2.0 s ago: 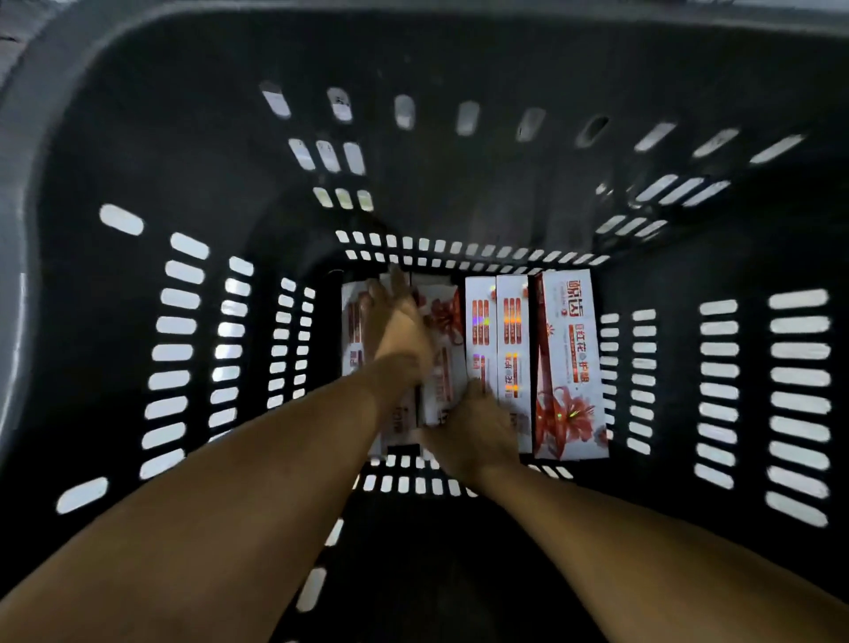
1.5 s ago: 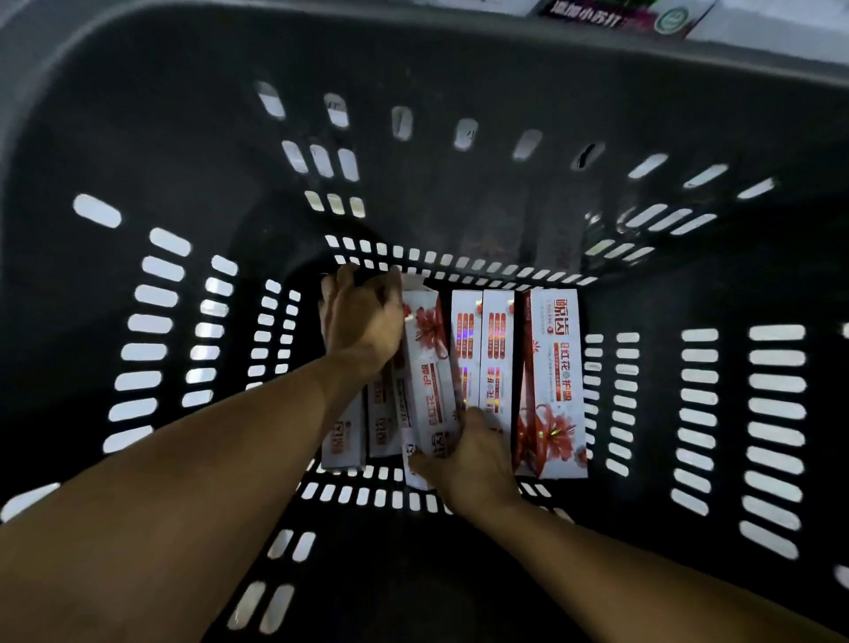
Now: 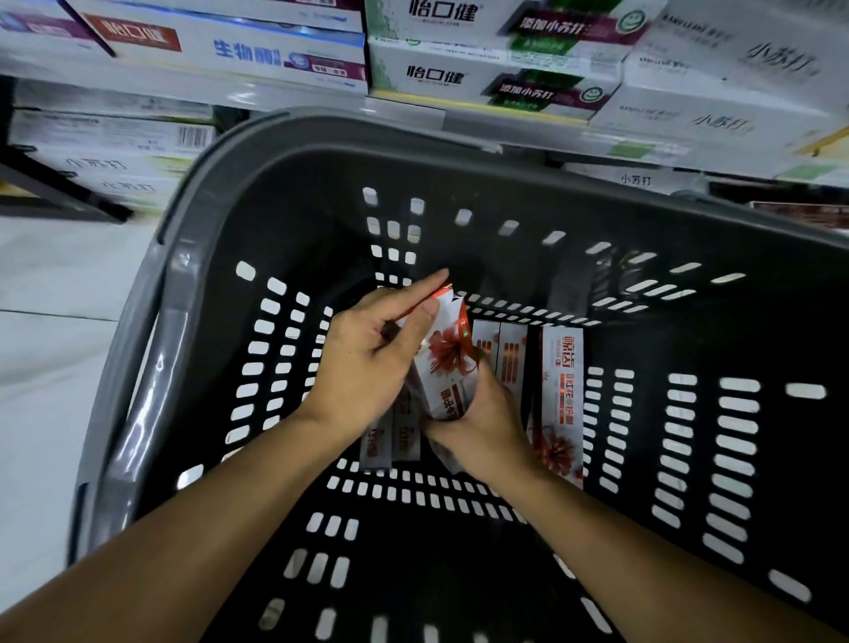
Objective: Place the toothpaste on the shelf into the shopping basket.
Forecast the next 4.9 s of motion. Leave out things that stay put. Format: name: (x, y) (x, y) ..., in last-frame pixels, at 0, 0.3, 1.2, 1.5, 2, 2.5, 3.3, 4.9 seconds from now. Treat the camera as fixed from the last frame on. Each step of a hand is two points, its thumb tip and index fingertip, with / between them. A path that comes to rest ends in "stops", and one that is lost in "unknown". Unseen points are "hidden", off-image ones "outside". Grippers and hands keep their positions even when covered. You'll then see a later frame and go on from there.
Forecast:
white toothpaste box with red flower: (446, 371) (445, 379) (467, 394) (476, 401) (490, 407) hidden hidden hidden
white toothpaste box with red flower: (406, 404) (406, 404) (406, 404) (406, 404) (424, 393) hidden hidden hidden
left hand: (428, 306)/(439, 271) (430, 308)/(444, 283) (409, 387)/(411, 350) (437, 360)/(428, 323) (444, 353)/(422, 309) unknown
right hand: (412, 429)/(434, 360) (412, 436)/(435, 374) (446, 444)/(469, 398) (458, 447)/(479, 396) (467, 452)/(489, 397) unknown

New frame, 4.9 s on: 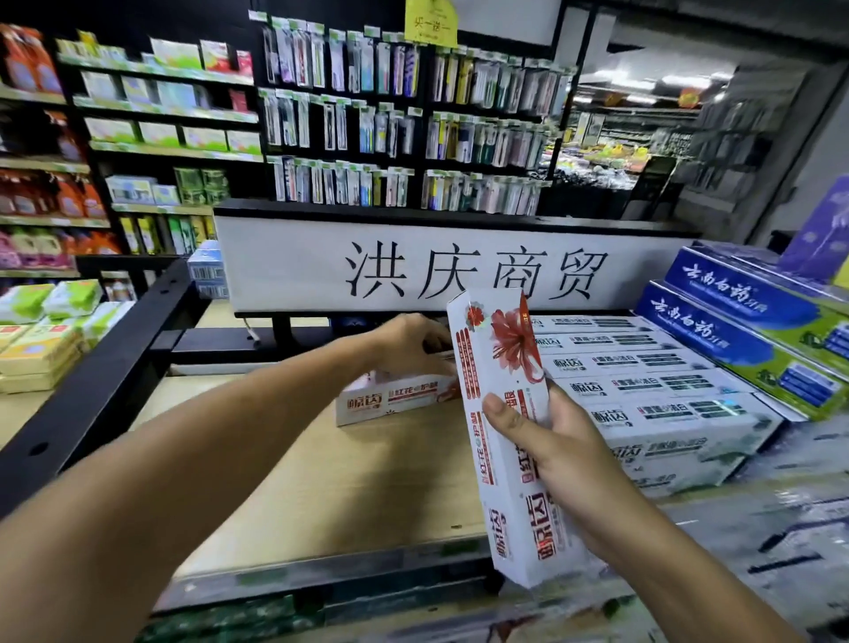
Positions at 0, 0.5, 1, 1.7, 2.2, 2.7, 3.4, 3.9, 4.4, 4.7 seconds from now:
white toothpaste box with red flower: (511, 435) (458, 406) (422, 408) (410, 394) (410, 381) (417, 373) stops
white toothpaste box with red flower: (398, 394) (396, 375) (414, 356) stops
left hand: (449, 366)/(445, 350) (353, 388)/(360, 349) (360, 431)/(371, 384) (375, 411)/(353, 342) (384, 394)/(350, 345) (476, 584)/(470, 557) outside outside outside outside
right hand: (487, 396)/(485, 382) (467, 386)/(454, 387) (426, 408)/(416, 412) (423, 401)/(423, 394) (425, 408)/(452, 386) (526, 622)/(503, 596) outside outside outside outside

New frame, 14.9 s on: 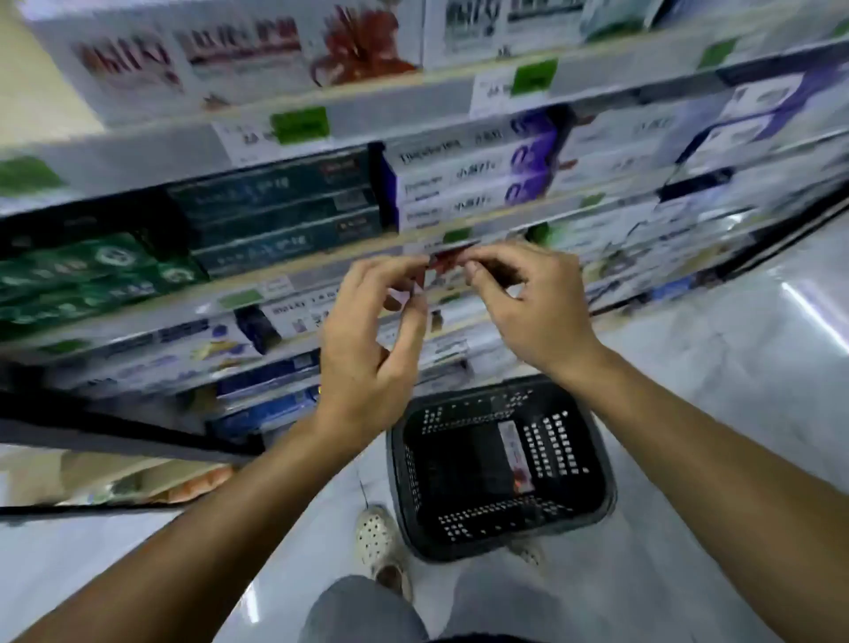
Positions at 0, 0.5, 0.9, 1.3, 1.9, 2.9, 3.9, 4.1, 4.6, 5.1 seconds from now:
white toothpaste box with red flower: (515, 456) (515, 456) (508, 469) (504, 478) (474, 266) outside outside stops

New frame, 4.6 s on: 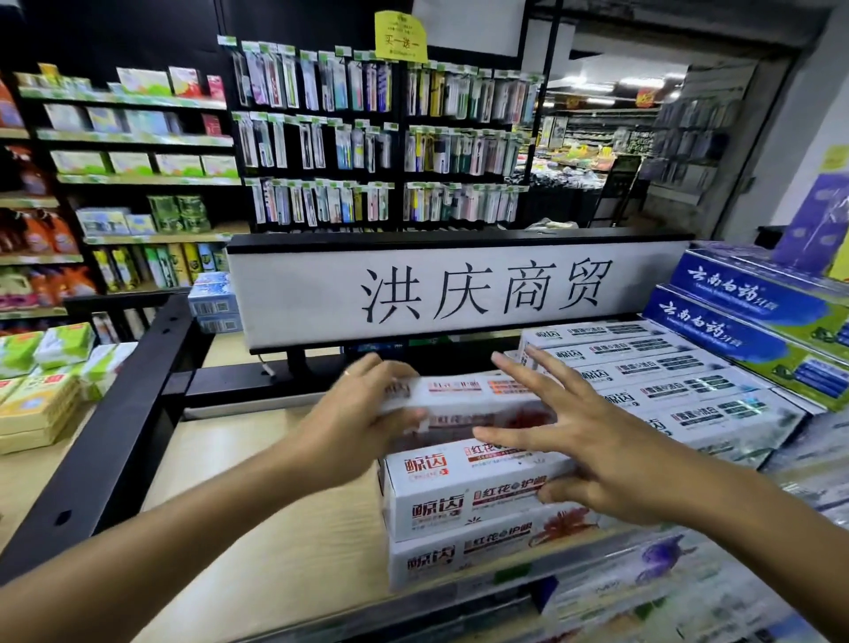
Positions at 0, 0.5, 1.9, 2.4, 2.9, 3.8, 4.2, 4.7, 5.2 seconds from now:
white toothpaste box with red flower: (462, 404) (455, 425) (468, 420) (452, 416) stops
bunch of blue and green toothpaste boxes: (763, 316) (763, 316) (763, 316) (763, 316) (763, 316) (776, 329) (780, 329) (774, 331) (764, 332)
left hand: (423, 406)/(418, 370) (392, 372)/(428, 380) (372, 387)/(387, 375) (371, 405)/(415, 406) (732, 374)/(723, 347) outside/(754, 271) (826, 278)/(733, 288) (794, 276)/(809, 298) (781, 284)/(812, 308)
right hand: (535, 495)/(474, 427) (536, 496)/(479, 434) (524, 505)/(484, 421) (501, 480)/(474, 406) (800, 405)/(777, 388) outside outside outside/(844, 324) outside/(836, 331)

